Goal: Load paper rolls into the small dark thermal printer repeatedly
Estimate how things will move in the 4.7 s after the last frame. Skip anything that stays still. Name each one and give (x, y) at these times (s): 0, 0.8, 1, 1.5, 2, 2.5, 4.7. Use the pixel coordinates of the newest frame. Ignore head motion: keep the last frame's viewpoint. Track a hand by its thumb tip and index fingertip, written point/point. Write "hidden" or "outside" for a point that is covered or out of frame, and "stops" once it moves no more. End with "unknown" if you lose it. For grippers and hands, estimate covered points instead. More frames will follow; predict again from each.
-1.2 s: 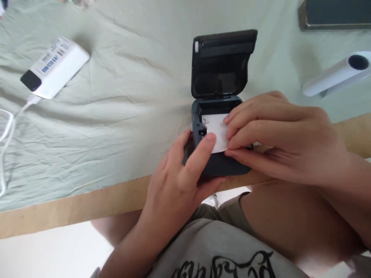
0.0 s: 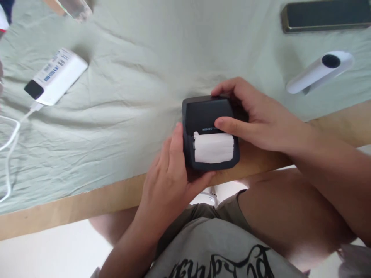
white paper roll with narrow core: (213, 147) (213, 147) (213, 147) (213, 147) (213, 147) (217, 124) (263, 97)
right hand: (212, 122)/(204, 101) (238, 127)/(239, 124) (235, 133)/(244, 124) (235, 126)/(241, 125) (242, 87)/(268, 93) (216, 121)/(222, 111) (287, 74)/(300, 53)

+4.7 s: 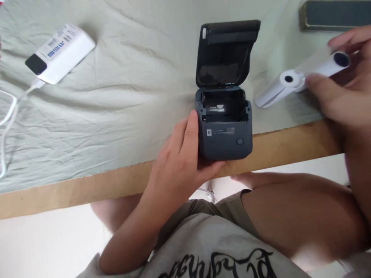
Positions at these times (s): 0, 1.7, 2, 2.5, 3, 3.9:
white paper roll with wide core: (325, 68) hidden (221, 104) (225, 102) (222, 104) (227, 93)

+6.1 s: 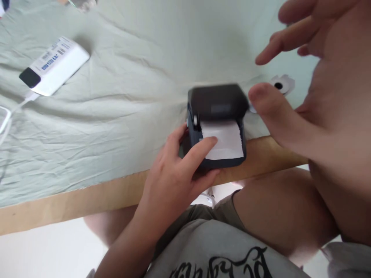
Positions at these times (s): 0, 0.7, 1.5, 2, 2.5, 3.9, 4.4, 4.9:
white paper roll with narrow core: (276, 88) (276, 88) (276, 88) (276, 88) (276, 88) (276, 88) (276, 88) (263, 95)
white paper roll with wide core: (221, 137) (222, 142) (222, 142) (222, 142) (222, 142) hidden hidden (326, 68)
left hand: (205, 164)/(213, 139) (207, 164)/(207, 127) (209, 162)/(197, 113) (211, 166)/(195, 110) (212, 164)/(191, 112) (214, 162)/(190, 124) (209, 162)/(193, 120) (208, 162)/(191, 119)

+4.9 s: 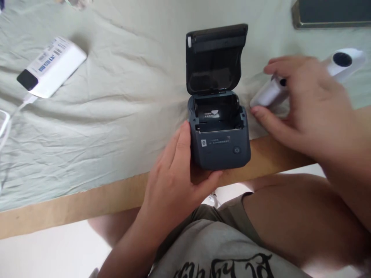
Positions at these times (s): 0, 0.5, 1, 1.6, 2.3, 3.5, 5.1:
white paper roll with narrow core: (270, 93) (276, 95) (281, 92) (220, 101) (222, 129) (225, 145) (225, 145)
left hand: (211, 163)/(193, 119) (213, 165)/(196, 119) (213, 165)/(198, 118) (215, 165)/(195, 121) (210, 166)/(220, 144) (219, 167)/(198, 120) (213, 167)/(197, 113)
right hand: (254, 112)/(255, 68) (255, 106)/(252, 80) (258, 113)/(257, 69) (226, 102)/(224, 105) (239, 95)/(242, 71) (226, 114)/(217, 91) (240, 105)/(240, 72)

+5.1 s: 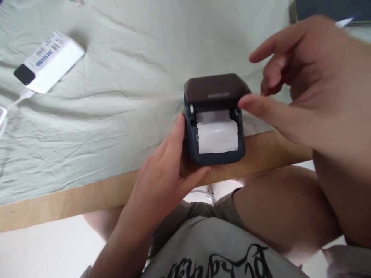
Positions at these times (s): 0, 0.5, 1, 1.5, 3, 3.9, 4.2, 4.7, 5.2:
white paper roll with narrow core: (216, 126) (216, 126) (213, 118) hidden (254, 86) stops
left hand: (207, 163)/(191, 108) (213, 169)/(190, 115) (213, 170)/(192, 115) (209, 164)/(192, 106) (206, 162)/(191, 112) (206, 162)/(191, 110) (206, 163)/(191, 109) (210, 164)/(192, 110) (212, 164)/(191, 114)
right hand: (232, 100)/(233, 68) (217, 91)/(218, 95) (205, 116)/(216, 104) unknown

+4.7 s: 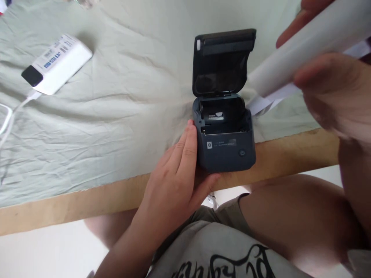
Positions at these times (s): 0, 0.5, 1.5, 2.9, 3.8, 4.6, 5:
white paper roll with wide core: hidden hidden (224, 100) (229, 146) stops
left hand: (218, 171)/(203, 117) (220, 171)/(201, 120) (220, 173)/(201, 120) (206, 171)/(225, 153) (217, 172)/(209, 125) (216, 183)/(193, 120) unknown

